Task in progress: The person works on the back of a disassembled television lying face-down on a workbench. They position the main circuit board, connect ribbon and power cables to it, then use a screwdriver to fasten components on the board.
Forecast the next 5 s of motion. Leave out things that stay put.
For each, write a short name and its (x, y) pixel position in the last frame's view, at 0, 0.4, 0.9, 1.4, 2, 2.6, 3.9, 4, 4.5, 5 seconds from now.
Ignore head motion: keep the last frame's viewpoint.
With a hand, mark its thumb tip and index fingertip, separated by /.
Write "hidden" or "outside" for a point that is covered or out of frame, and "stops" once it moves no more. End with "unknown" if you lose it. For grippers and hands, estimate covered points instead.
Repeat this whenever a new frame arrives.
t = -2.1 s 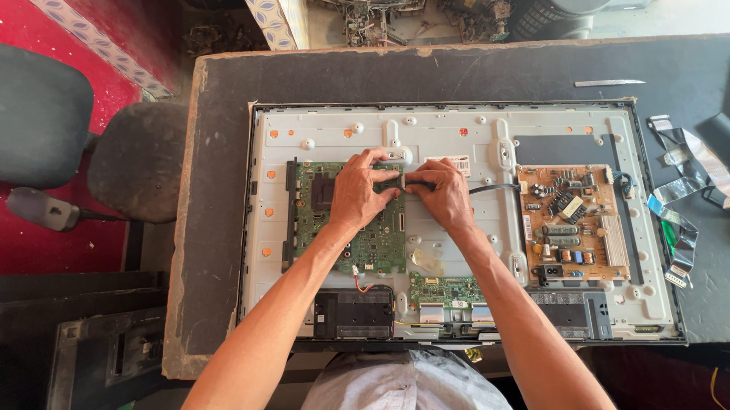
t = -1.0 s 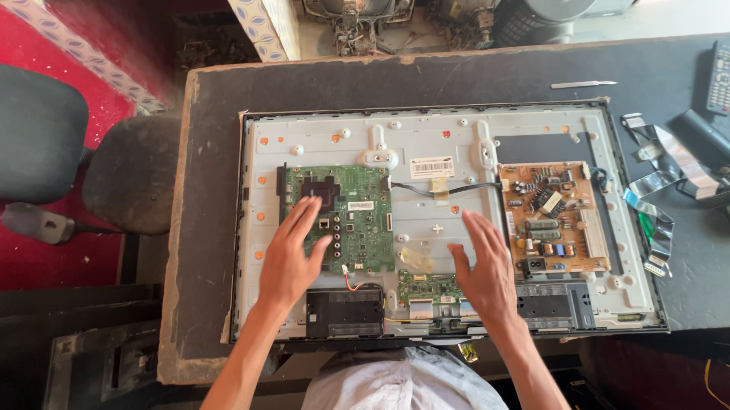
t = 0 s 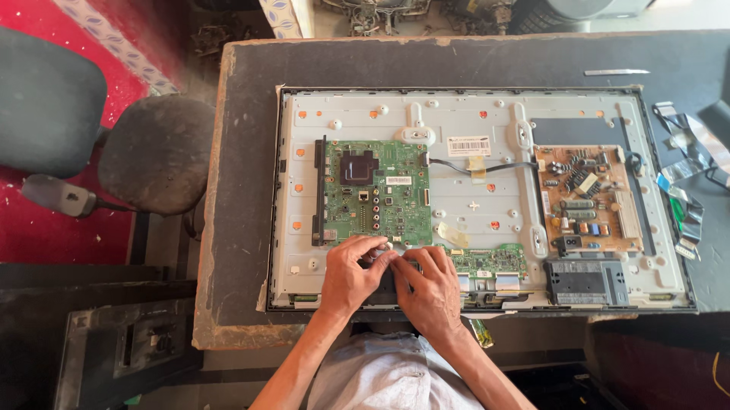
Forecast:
left hand: (392, 253)/(385, 239) (388, 242)/(380, 225) (393, 241)/(382, 226) (392, 243)/(390, 234) (389, 248)/(395, 233) (391, 246)/(394, 233) (391, 246)/(395, 234) (391, 245)/(395, 234) (391, 243)/(394, 235) (389, 242)/(391, 238)
right hand: (397, 269)/(395, 259) (394, 268)/(398, 249) (404, 253)/(404, 237) (407, 250)/(403, 240) (411, 257)/(400, 240) (407, 256)/(400, 241) (404, 247)/(405, 239) stops

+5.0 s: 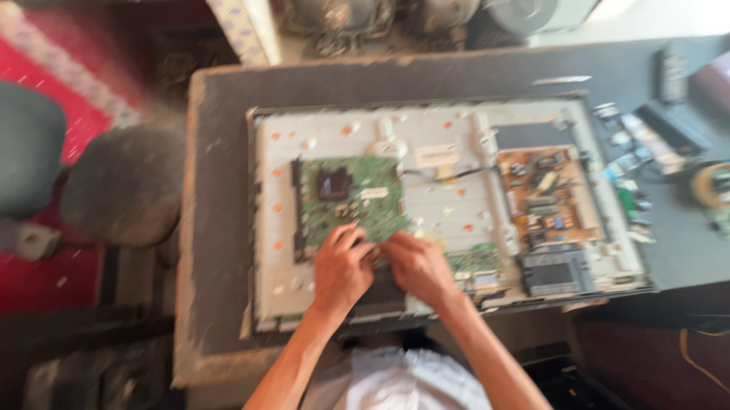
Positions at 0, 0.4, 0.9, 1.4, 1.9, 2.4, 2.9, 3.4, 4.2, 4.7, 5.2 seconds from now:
green-handled screwdriver: (627, 203) (627, 203) (627, 203) (627, 203) (629, 202) (717, 197) (725, 205) (702, 234) (650, 166) (705, 149) (699, 154)
roll of tan tape: (714, 186) (714, 186) (714, 186) (714, 186) (714, 186) (714, 186) (704, 188) (677, 216) stops
folded ribbon cable with blue tab: (623, 171) (623, 171) (623, 171) (631, 155) stops
long silvery ribbon cable: (655, 142) (655, 142) (655, 142) (655, 142) (655, 142) (655, 142) (655, 142) (655, 142) (614, 140) (656, 172) (656, 172)
left hand: (370, 254)/(372, 250) (358, 257)/(360, 252) (332, 260)/(334, 251) (327, 268)/(323, 257) (330, 270)/(326, 257) (307, 276)/(304, 263) (320, 256)/(316, 244) (333, 250)/(330, 239) (320, 247)/(318, 239) (307, 262)/(307, 254) (357, 257)/(361, 246)
right hand: (390, 256)/(382, 250) (465, 236)/(464, 227) (606, 205)/(624, 190) (626, 170)/(640, 159) (601, 216)/(606, 206) (667, 214)/(680, 210) (660, 214)/(674, 203) (633, 251)/(638, 240) (585, 185)/(595, 177) (644, 161)/(648, 151) (650, 169)/(643, 156)

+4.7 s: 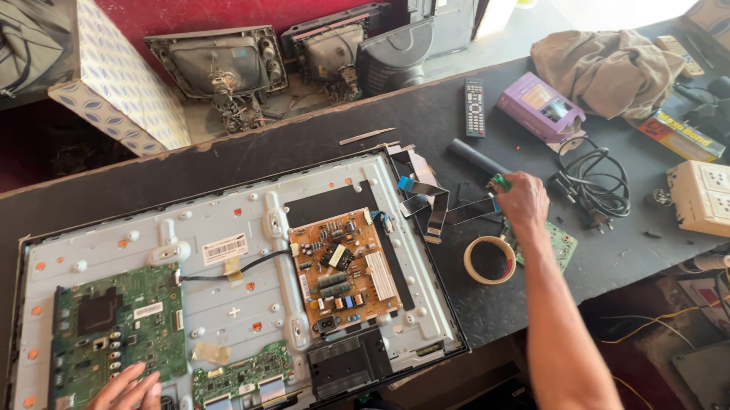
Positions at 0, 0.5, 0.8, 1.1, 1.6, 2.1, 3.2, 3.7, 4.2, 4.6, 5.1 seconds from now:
green-handled screwdriver: (501, 182) (505, 185) (494, 190) (488, 189) (505, 161) (315, 289) (515, 203) (382, 254) (275, 284) (311, 286) (322, 302)
left hand: (160, 367)/(159, 358) (178, 365)/(181, 352) (228, 325)/(232, 314) (230, 334)/(234, 324) (286, 310)/(290, 295) (300, 267)/(322, 256) (238, 329)/(245, 313) (228, 344)/(236, 327) (243, 313)/(246, 301) (273, 286)/(276, 285) (251, 297)/(266, 275)
right hand: (496, 183)/(498, 173) (508, 188)/(499, 177) (504, 193)/(484, 182) (502, 190)/(486, 185) (484, 172)/(482, 162) (319, 296)/(305, 280) (513, 209)/(520, 199) (374, 263)/(373, 249) (265, 293)/(271, 284) (292, 295)/(302, 282) (300, 307)/(314, 294)

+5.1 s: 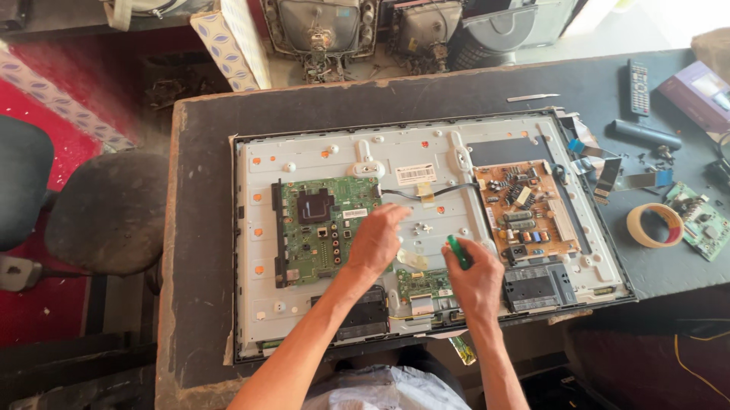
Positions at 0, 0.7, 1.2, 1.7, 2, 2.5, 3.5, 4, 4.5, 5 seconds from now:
green-handled screwdriver: (456, 248) (466, 247) (452, 258) (408, 310) (409, 300) (401, 275) (420, 253) (410, 256) (399, 260) (399, 263)
left hand: (394, 233)/(409, 215) (411, 237)/(415, 234) (313, 283)/(316, 279) (381, 296)/(371, 280) (380, 288)/(367, 266) (366, 274)/(365, 256) (382, 272)/(383, 267) stops
right hand: (445, 247)/(454, 239) (455, 248)/(459, 239) (445, 259)/(447, 239) (386, 305)/(386, 293) (389, 295)/(387, 286) (388, 272)/(389, 265) (418, 251)/(431, 239) (407, 254)/(416, 243) (391, 263)/(396, 245) (391, 265)/(396, 245)

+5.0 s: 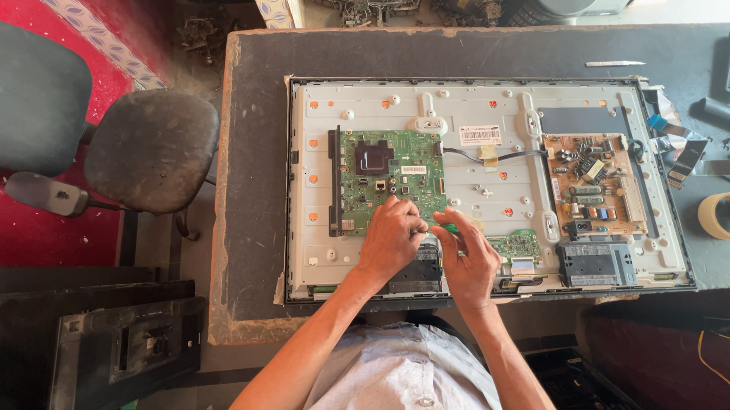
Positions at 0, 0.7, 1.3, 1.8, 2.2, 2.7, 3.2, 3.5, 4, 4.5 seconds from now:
left hand: (423, 235)/(423, 231) (422, 234)/(425, 229) (421, 234)/(424, 228) (421, 234)/(423, 228) (422, 233)/(422, 229) (422, 234)/(424, 229) (422, 233)/(424, 228) (421, 235)/(425, 229) (422, 234)/(422, 227) (431, 233)/(432, 215)
right hand: (439, 229)/(448, 208) (444, 221)/(445, 196) (439, 222)/(442, 198) (433, 224)/(440, 202) (434, 225)/(440, 199) (437, 219)/(440, 196) (437, 216)/(438, 201) (442, 216)/(438, 195) (429, 222)/(433, 201) (447, 213)/(449, 199)

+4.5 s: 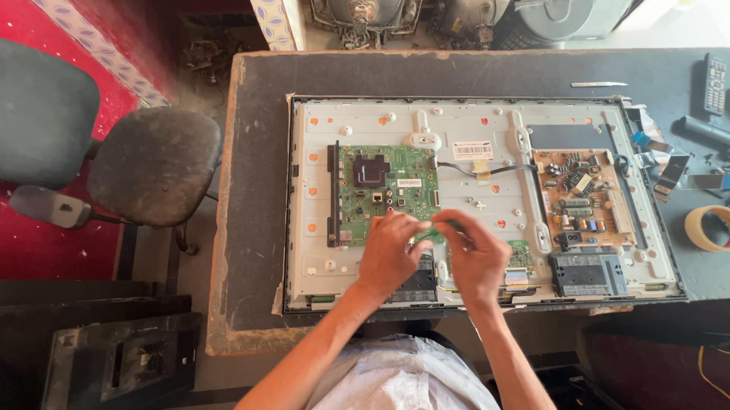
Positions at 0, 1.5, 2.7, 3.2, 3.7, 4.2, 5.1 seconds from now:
green-handled screwdriver: (438, 232) (462, 215) (429, 232) (427, 237) (447, 242) (455, 240) (435, 237)
left hand: (427, 244)/(427, 228) (354, 185)/(365, 180) (408, 206)/(408, 204) (406, 215)/(410, 220) (434, 229)/(436, 237) (407, 244)/(420, 220) (411, 253)/(423, 223)
right hand: (442, 225)/(443, 212) (481, 229)/(467, 211) (429, 241)/(424, 226) (429, 244)/(428, 237) (443, 246)/(448, 235) (456, 243)/(464, 218) (436, 241)/(436, 213)

